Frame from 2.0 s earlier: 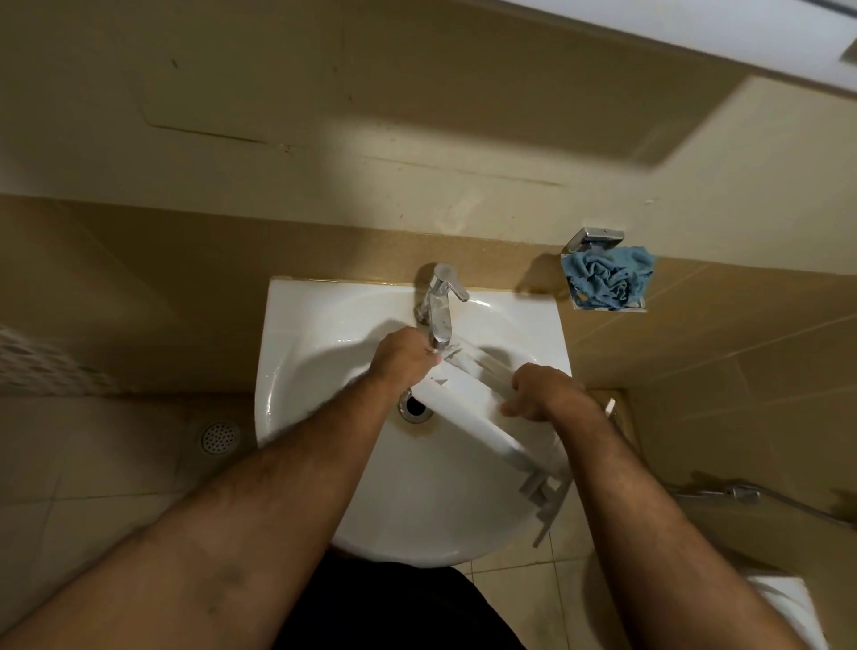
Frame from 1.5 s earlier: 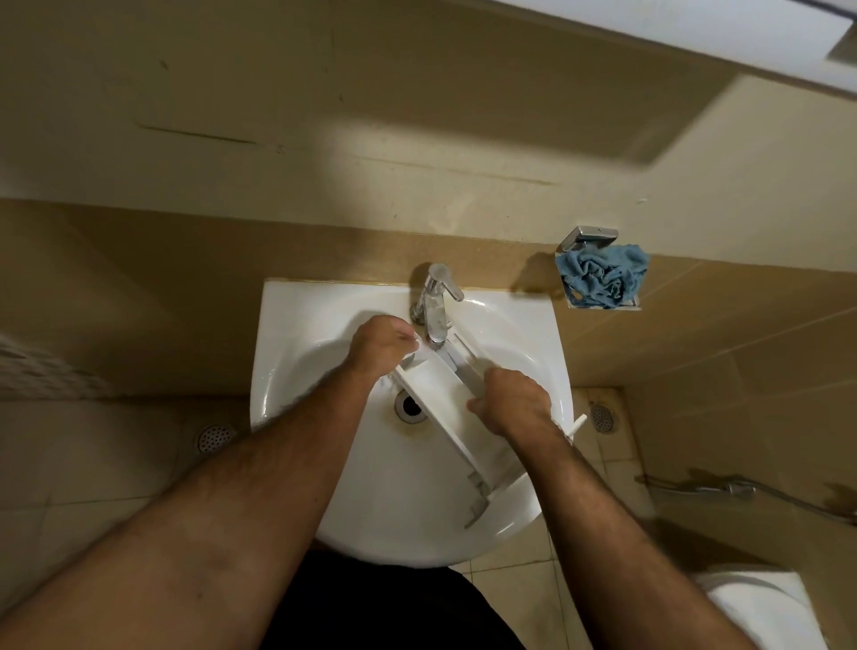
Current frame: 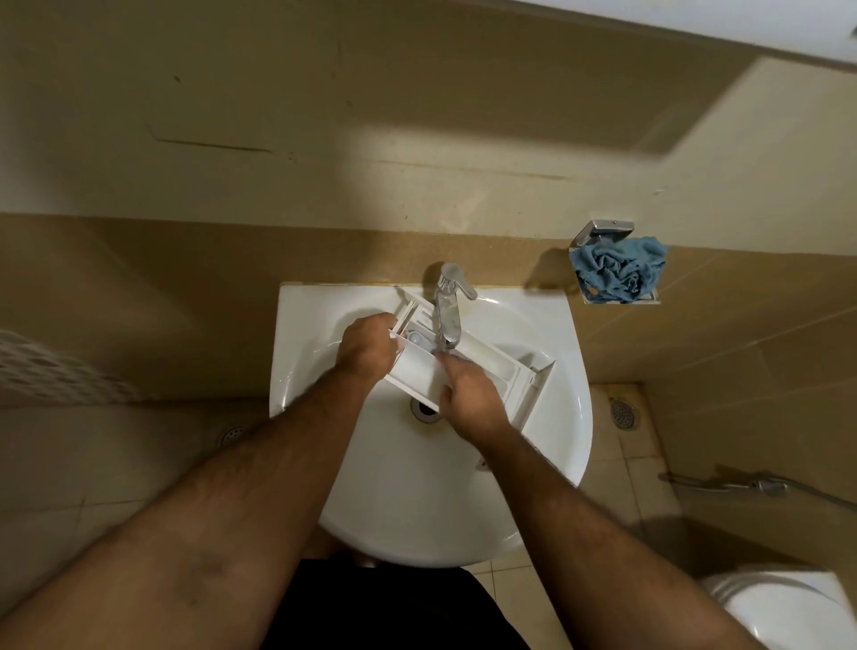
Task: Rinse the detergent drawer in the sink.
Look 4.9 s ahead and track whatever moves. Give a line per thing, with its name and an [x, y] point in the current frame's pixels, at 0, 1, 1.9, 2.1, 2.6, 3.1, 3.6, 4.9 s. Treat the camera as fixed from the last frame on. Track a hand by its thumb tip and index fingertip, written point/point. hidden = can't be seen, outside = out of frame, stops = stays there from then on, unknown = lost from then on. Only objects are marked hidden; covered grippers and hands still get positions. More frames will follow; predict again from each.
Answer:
white plastic detergent drawer: [465, 373] [453, 380] [437, 390] [454, 402] [476, 423] [486, 424] [465, 426] [409, 401]
left hand: [397, 340]/[396, 337] [384, 351]/[380, 346] [368, 366]/[361, 355] [383, 372]/[379, 370] [414, 378]/[419, 371] [427, 370]/[431, 349] [422, 351]/[418, 356] [329, 329]/[346, 359]
right hand: [446, 392]/[437, 354] [441, 374]/[461, 361] [420, 376]/[470, 351] [388, 370]/[423, 336] [424, 397]/[456, 340] [455, 395]/[465, 338] [435, 416]/[443, 368] [485, 431]/[478, 432]

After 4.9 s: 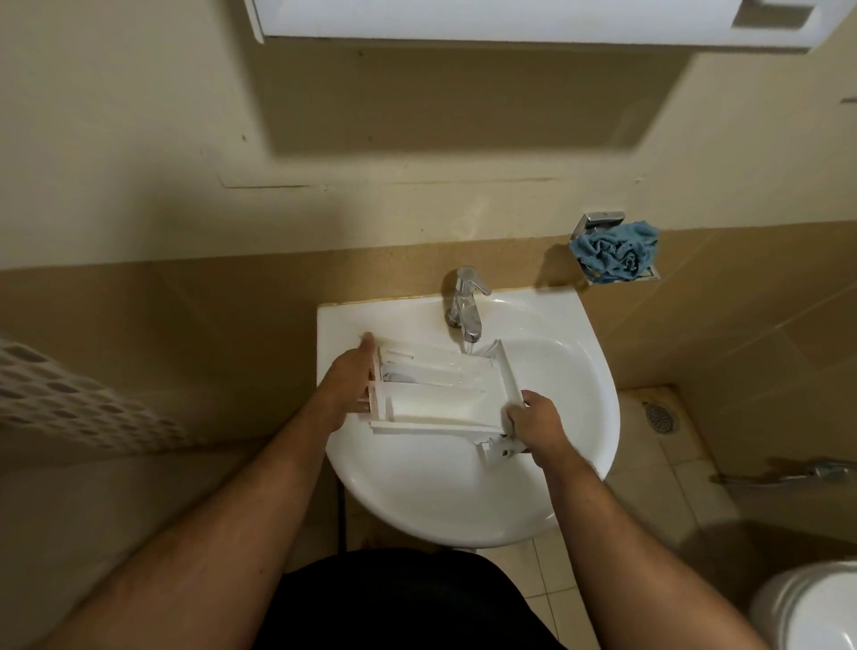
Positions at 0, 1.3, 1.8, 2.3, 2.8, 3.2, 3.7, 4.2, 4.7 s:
white plastic detergent drawer: [442, 393] [478, 418] [491, 413] [484, 416] [474, 416] [458, 414] [467, 403] [503, 398] [536, 400]
left hand: [365, 332]/[382, 359] [457, 376]/[462, 379] [463, 371]/[469, 373] [444, 393]/[453, 387] [429, 401]/[440, 402] [410, 409]/[427, 403] [418, 407]/[428, 405] [457, 398]/[470, 396] [488, 381]/[499, 387]
right hand: [515, 416]/[509, 418] [515, 364]/[522, 372] [461, 374]/[452, 361] [483, 385]/[488, 368] [497, 396]/[484, 391] [481, 390]/[469, 399] [485, 365]/[474, 375] [525, 368]/[519, 377] [558, 384]/[553, 390]

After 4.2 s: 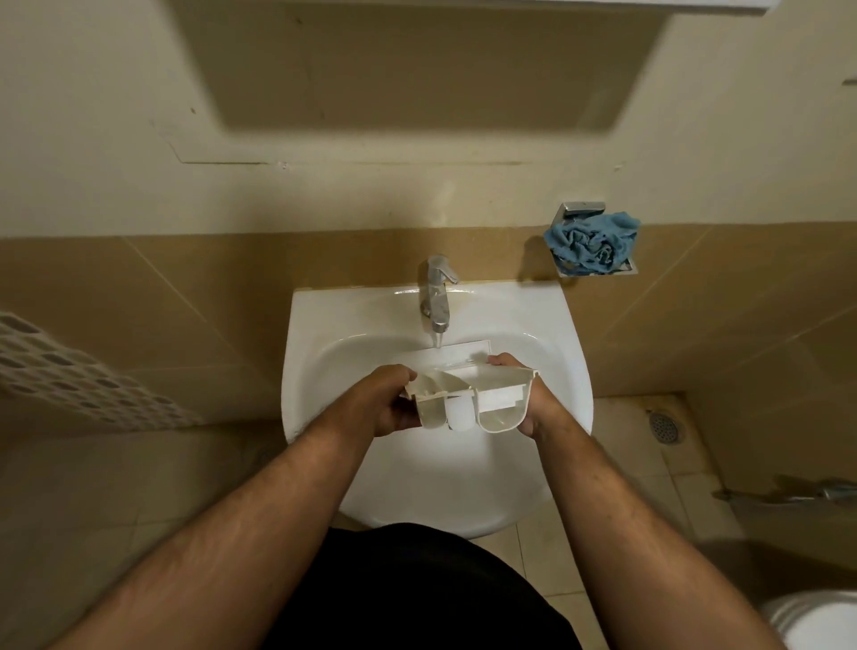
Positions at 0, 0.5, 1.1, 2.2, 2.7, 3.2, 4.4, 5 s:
white plastic detergent drawer: [463, 390] [496, 394] [477, 429] [472, 422] [481, 415] [471, 426] [478, 426] [487, 427]
left hand: [415, 387]/[431, 386] [449, 371]/[459, 378] [451, 375]/[452, 385] [439, 376]/[443, 347] [442, 371]/[441, 334] [436, 372]/[433, 346] [450, 371]/[444, 330] [445, 377]/[443, 343]
right hand: [490, 361]/[481, 370] [524, 379]/[513, 385] [443, 345]/[447, 357] [460, 370]/[451, 382] [474, 365]/[459, 376] [475, 375]/[464, 388] [462, 399]/[463, 369] [471, 396]/[470, 368]

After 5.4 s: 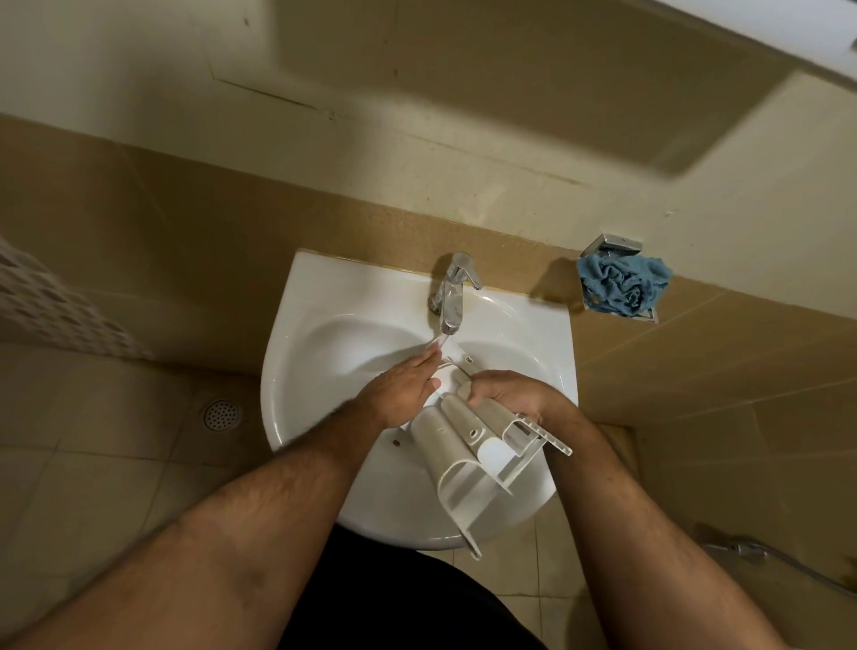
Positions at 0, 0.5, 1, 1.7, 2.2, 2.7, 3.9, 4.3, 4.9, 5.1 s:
white plastic detergent drawer: [466, 436] [470, 402] [470, 403] [465, 410] [471, 382] [483, 379] [429, 377] [418, 375] [422, 414] [415, 422]
left hand: [435, 378]/[439, 347] [419, 369]/[421, 348] [429, 361]/[424, 347] [422, 358]/[420, 347] [431, 340]/[427, 342] [438, 340]/[437, 342] [390, 337]/[391, 336] [378, 339]/[382, 343] [428, 379]/[418, 387] [423, 388]/[413, 387]

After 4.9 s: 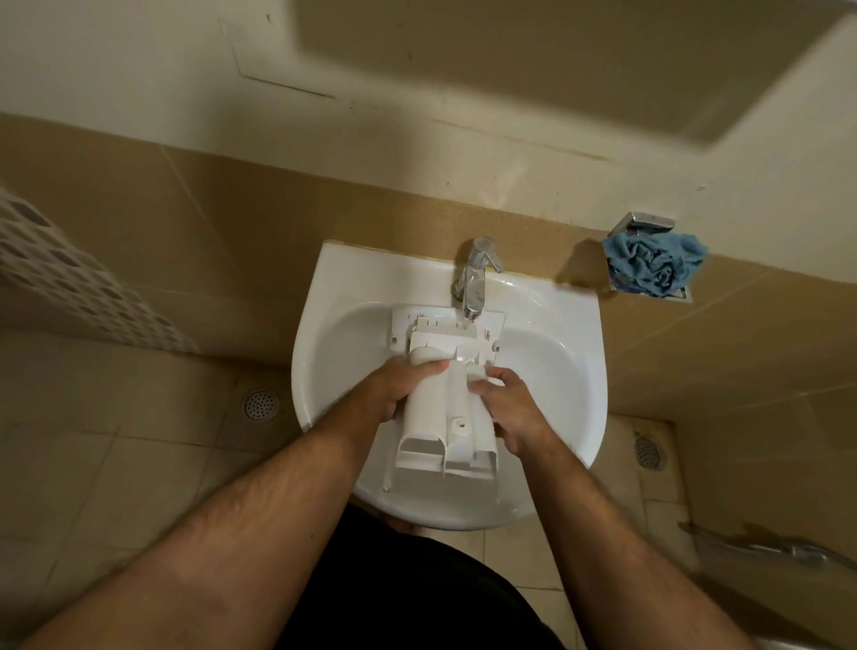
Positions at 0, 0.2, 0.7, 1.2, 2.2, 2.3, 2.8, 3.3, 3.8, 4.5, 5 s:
white plastic detergent drawer: [445, 398] [438, 406] [427, 402] [448, 385] [449, 342] [446, 339] [455, 352] [461, 360] [475, 366] [495, 372] [499, 374]
left hand: [450, 364]/[441, 372] [445, 373]/[436, 372] [451, 385]/[438, 347] [467, 362]/[461, 334] [462, 356]/[466, 322] [456, 363]/[477, 334] [446, 365]/[479, 338] [462, 384]/[475, 348] [458, 381]/[460, 326] [437, 369]/[455, 328] [450, 342]/[447, 298]
right hand: [470, 383]/[477, 373] [476, 384]/[483, 387] [455, 363]/[484, 339] [493, 361]/[523, 363] [507, 349]/[513, 362] [499, 350]/[502, 362] [511, 358]/[517, 366] [498, 358]/[526, 372] [510, 368]/[538, 380] [532, 373]/[565, 376] [539, 377]/[568, 380]

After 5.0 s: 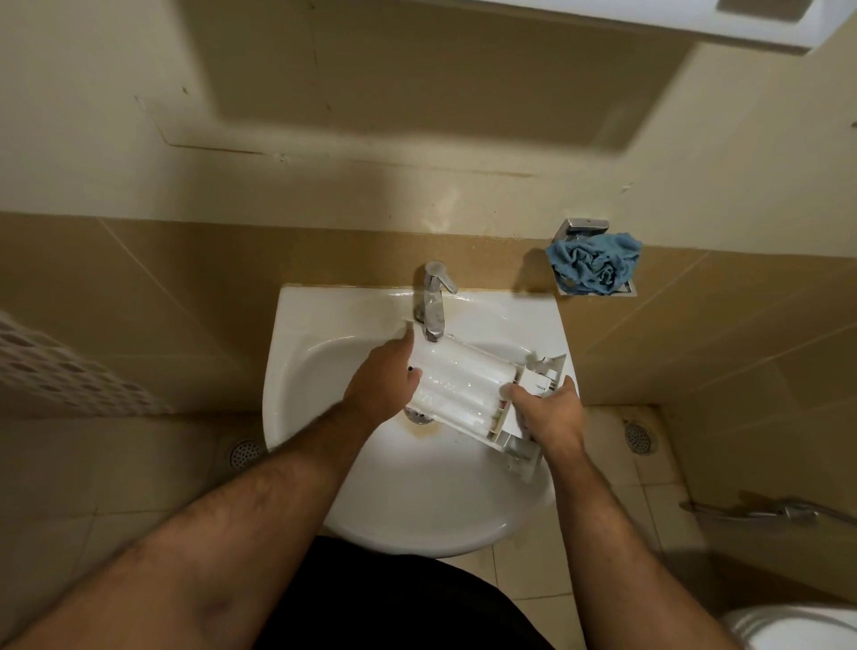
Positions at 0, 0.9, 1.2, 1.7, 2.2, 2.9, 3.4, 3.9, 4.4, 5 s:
white plastic detergent drawer: [470, 391] [454, 386] [450, 384] [426, 401] [432, 422] [439, 432] [435, 402] [431, 397] stops
left hand: [417, 368]/[409, 324] [403, 351]/[380, 335] [402, 346]/[382, 327] [397, 345]/[373, 321] [402, 357]/[386, 350] [427, 368]/[412, 340] [424, 387]/[424, 341] [424, 386]/[421, 331] [416, 415]/[402, 347] [412, 396]/[409, 352]
right hand: [508, 389]/[537, 387] [484, 387]/[545, 360] [429, 383]/[449, 349] [415, 409]/[434, 368] [420, 417]/[440, 415] [433, 428]/[462, 432] [426, 406]/[445, 417] [421, 397]/[442, 402] [411, 364]/[480, 334] [422, 371]/[480, 350]

